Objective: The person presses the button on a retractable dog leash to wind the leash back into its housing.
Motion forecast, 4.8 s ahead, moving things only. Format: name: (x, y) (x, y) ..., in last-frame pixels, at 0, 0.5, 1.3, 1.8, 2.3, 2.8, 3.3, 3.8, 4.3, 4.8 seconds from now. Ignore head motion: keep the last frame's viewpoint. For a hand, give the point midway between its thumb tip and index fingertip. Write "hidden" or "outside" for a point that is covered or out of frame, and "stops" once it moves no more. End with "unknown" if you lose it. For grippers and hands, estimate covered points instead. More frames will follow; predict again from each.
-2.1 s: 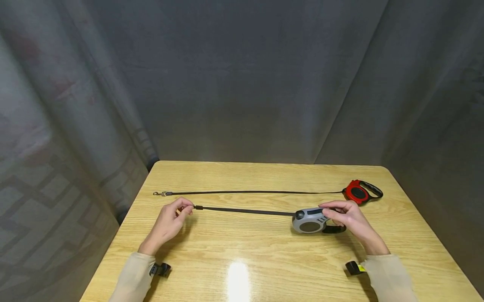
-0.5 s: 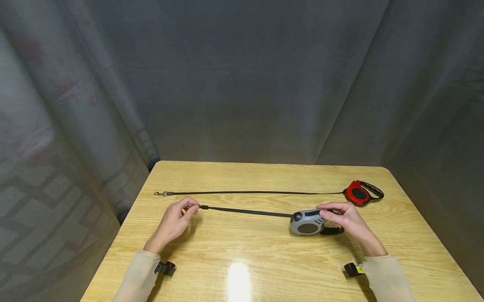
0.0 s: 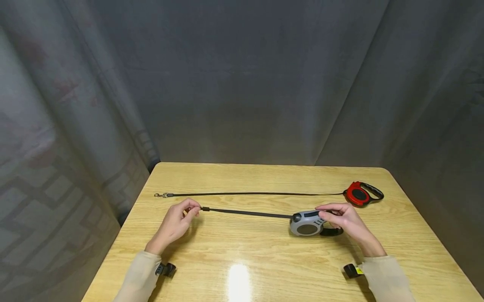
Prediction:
gray retractable dog leash: (309, 223) (307, 223) (305, 223) (304, 223) (305, 223) (303, 221) (301, 221) (298, 221) stops
left hand: (201, 210) (201, 211) (204, 212) (206, 212) (209, 212) (211, 212) (211, 213) (214, 214) stops
right hand: (322, 214) (321, 215) (318, 214) (317, 214) (318, 213) (316, 212) (313, 212) (311, 212) (308, 213) (307, 213)

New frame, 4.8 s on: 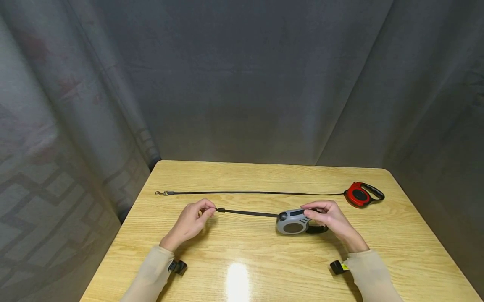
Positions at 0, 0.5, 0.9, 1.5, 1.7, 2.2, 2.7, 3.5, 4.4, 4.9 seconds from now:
gray retractable dog leash: (295, 221) (294, 222) (293, 222) (292, 222) (292, 222) (290, 221) (288, 221) (284, 221) (280, 221) (279, 221)
left hand: (217, 212) (220, 213) (221, 213) (225, 214) (226, 214) (228, 215) (230, 214) (232, 215) (237, 217) (240, 217)
right hand: (307, 213) (305, 213) (304, 214) (304, 213) (303, 212) (301, 212) (299, 211) (295, 212) (291, 212) (289, 212)

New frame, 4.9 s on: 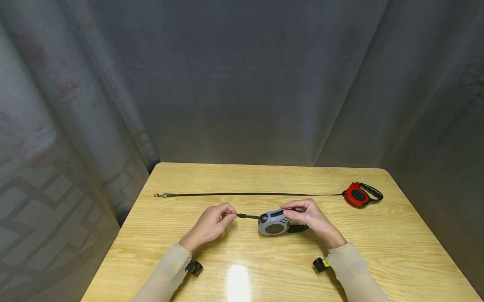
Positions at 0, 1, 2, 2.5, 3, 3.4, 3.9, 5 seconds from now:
gray retractable dog leash: (277, 222) (273, 224) (271, 224) (270, 225) (270, 225) (269, 224) (269, 222) (261, 226)
left hand: (238, 218) (243, 221) (247, 223) (247, 224) (249, 224) (252, 222) (255, 222) (249, 226)

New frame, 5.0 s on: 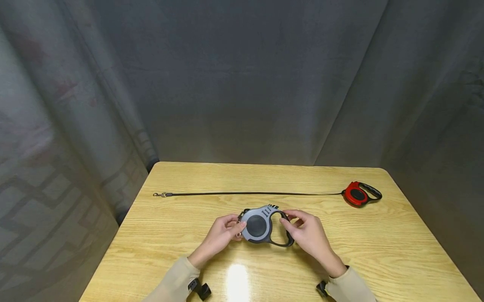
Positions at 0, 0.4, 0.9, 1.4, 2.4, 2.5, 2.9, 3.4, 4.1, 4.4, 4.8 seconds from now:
left hand: (249, 225) (250, 232) (246, 233) (247, 232) (245, 226) (244, 227) (235, 224) (213, 217) (196, 210) (190, 206) (186, 204)
right hand: (285, 218) (284, 224) (282, 222) (280, 224) (280, 226) (280, 225) (288, 221) (311, 210) (333, 201) (340, 198) (345, 197)

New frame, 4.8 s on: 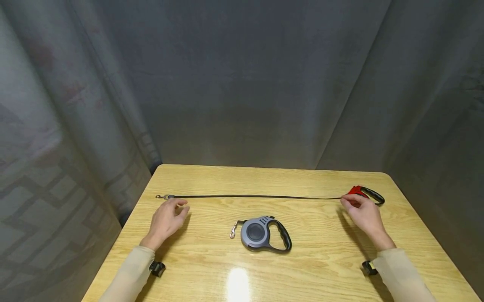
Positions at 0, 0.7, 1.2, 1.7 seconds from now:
left hand: (188, 206) (181, 203) (175, 200) (169, 199)
right hand: (347, 200) (363, 196) (376, 193) (383, 191)

